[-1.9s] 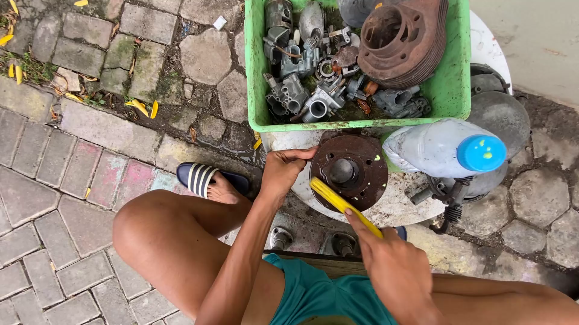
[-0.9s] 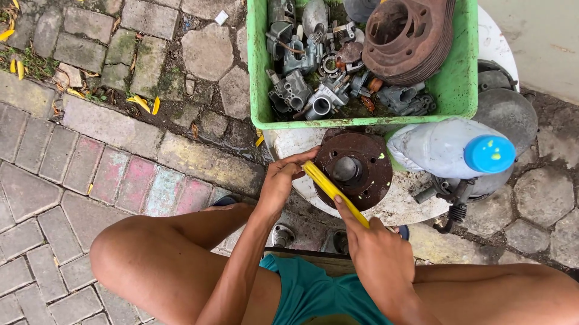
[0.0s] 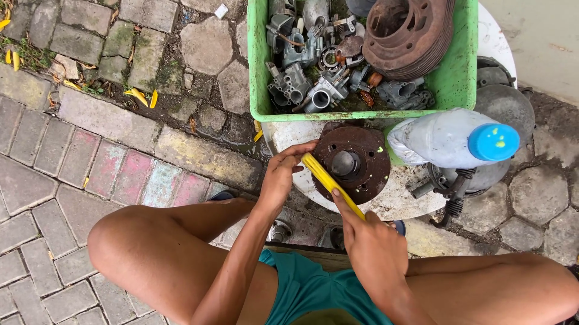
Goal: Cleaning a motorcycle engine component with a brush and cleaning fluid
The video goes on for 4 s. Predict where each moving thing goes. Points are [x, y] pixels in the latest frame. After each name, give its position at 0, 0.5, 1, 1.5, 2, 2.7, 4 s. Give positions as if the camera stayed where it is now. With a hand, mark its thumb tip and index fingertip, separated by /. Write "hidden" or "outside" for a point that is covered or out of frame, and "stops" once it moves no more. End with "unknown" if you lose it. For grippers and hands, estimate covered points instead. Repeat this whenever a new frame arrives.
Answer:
yellow-handled brush: [333, 187] [376, 189] [369, 203] [375, 207] [379, 209] [385, 176] [391, 223]
plastic bottle with blue cap: [449, 139] [449, 139] [449, 139] [449, 139] [449, 139] [449, 139] [474, 142]
left hand: [294, 159]/[315, 148] [332, 159]/[323, 134] [330, 160]/[323, 135] [334, 159]/[323, 134] [335, 157]/[324, 133] [333, 145]/[326, 134] [435, 176]/[430, 139]
right hand: [344, 220]/[336, 191] [373, 231]/[376, 202] [361, 245]/[367, 214] [373, 250]/[371, 222] [379, 252]/[379, 220] [387, 218]/[388, 185] [391, 235]/[389, 207]

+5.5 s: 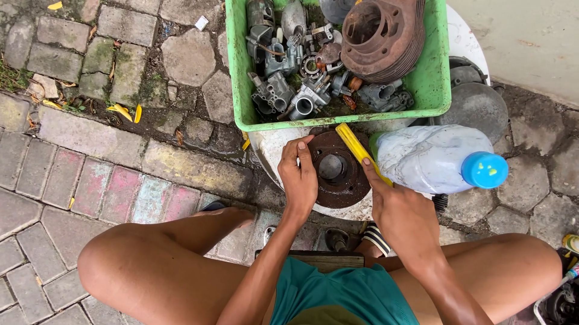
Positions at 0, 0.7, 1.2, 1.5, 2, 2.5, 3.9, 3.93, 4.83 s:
yellow-handled brush: [362, 155] [373, 178] [365, 157] [367, 194] [369, 164] [371, 168] [328, 205] [336, 214] [319, 183]
left hand: [299, 144]/[314, 139] [304, 146]/[310, 144] [299, 147]/[309, 140] [304, 146]/[311, 142] [303, 147]/[310, 143] [296, 147]/[309, 140] [304, 190]/[302, 145] [302, 191]/[302, 145] [304, 190]/[299, 152]
right hand: [381, 191]/[364, 177] [381, 220]/[376, 185] [370, 197]/[366, 165] [366, 238]/[368, 201] [366, 205]/[371, 171] [364, 209]/[373, 177] [345, 242]/[332, 208] [351, 248]/[337, 214] [328, 221]/[323, 187]

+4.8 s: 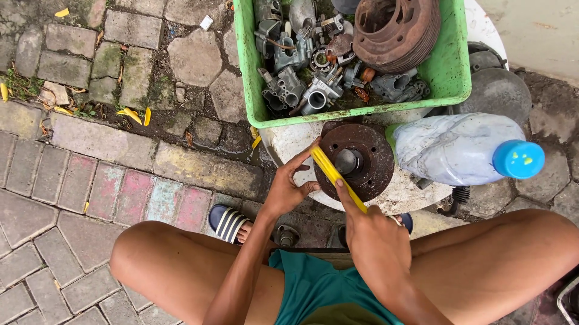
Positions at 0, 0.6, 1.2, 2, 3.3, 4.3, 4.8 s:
yellow-handled brush: [337, 179] [356, 210] [362, 210] [336, 188] [382, 153] [377, 145] [344, 159]
left hand: [321, 186]/[314, 148] [320, 188]/[316, 143] [316, 187]/[314, 147] [320, 189]/[316, 148] [333, 192]/[316, 146] [338, 190]/[315, 145] [337, 196]/[314, 147]
right hand: [348, 217]/[341, 182] [370, 247]/[356, 215] [380, 242]/[364, 215] [357, 215]/[341, 190] [399, 189]/[384, 172] [405, 169]/[385, 160] [373, 182]/[355, 172]

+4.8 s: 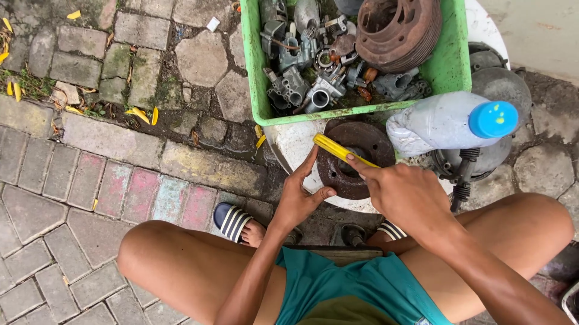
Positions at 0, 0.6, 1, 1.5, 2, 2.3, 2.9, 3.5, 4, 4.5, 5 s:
yellow-handled brush: [346, 155] [338, 155] [327, 163] [329, 173] [334, 172] [357, 186] [341, 170] [382, 182] [391, 180] [367, 160] [358, 146]
left hand: [339, 191]/[317, 144] [332, 193]/[317, 150] [317, 192]/[310, 155] [318, 198]/[312, 164] [329, 188]/[314, 155] [331, 189]/[315, 148] [331, 189]/[314, 153] [332, 187]/[316, 147] stops
right hand: [374, 177]/[357, 168] [358, 189]/[345, 169] [349, 198]/[331, 166] [345, 207]/[332, 177] [349, 206]/[337, 175] [372, 222]/[360, 191] [361, 204]/[346, 176] [392, 221]/[384, 188] [403, 214]/[390, 200] [382, 195]/[372, 185] [374, 176]/[362, 165]

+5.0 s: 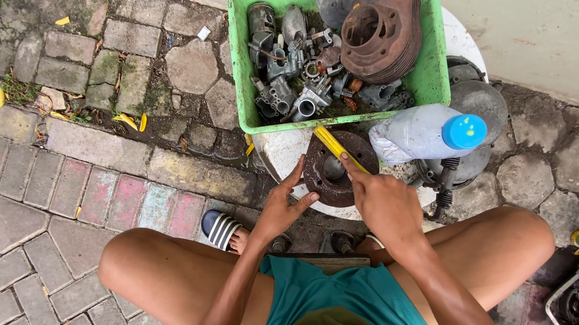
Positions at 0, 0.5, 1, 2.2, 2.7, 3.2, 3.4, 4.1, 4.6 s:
yellow-handled brush: [341, 153] [329, 171] [344, 154] [330, 177] [331, 183] [334, 196] [335, 197] [310, 187] [364, 207]
left hand: [320, 195]/[304, 155] [321, 195]/[304, 155] [321, 197]/[304, 156] [318, 194]/[301, 159] [318, 196]/[302, 157] [317, 196]/[300, 158] [319, 197]/[301, 157] [311, 198]/[312, 181] [312, 197]/[299, 155]
right hand: [357, 182]/[346, 172] [349, 203]/[340, 197] [363, 183]/[358, 178] [350, 206]/[335, 183] [351, 213]/[335, 190] [353, 225]/[339, 203] [353, 227]/[339, 204] [327, 218]/[313, 190] [382, 240]/[370, 216]

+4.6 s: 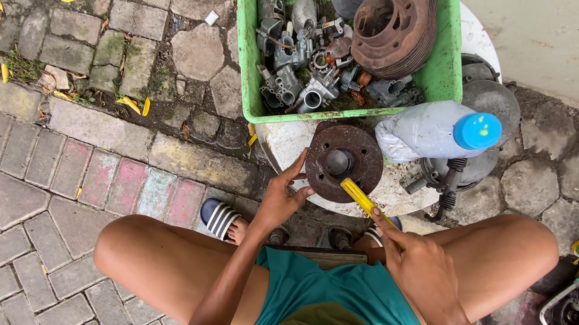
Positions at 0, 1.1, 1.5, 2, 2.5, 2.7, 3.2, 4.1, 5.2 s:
yellow-handled brush: [367, 205] [373, 155] [372, 148] [379, 176] [375, 148] [380, 192] [378, 185] [372, 146] [372, 161]
right hand: [383, 239]/[373, 214] [382, 187]/[374, 173] [380, 180]/[373, 159] [383, 213]/[388, 179] [379, 182]/[373, 160] [380, 234]/[381, 194] [378, 227]/[378, 188] [373, 185]/[375, 148] [373, 199]/[374, 164]

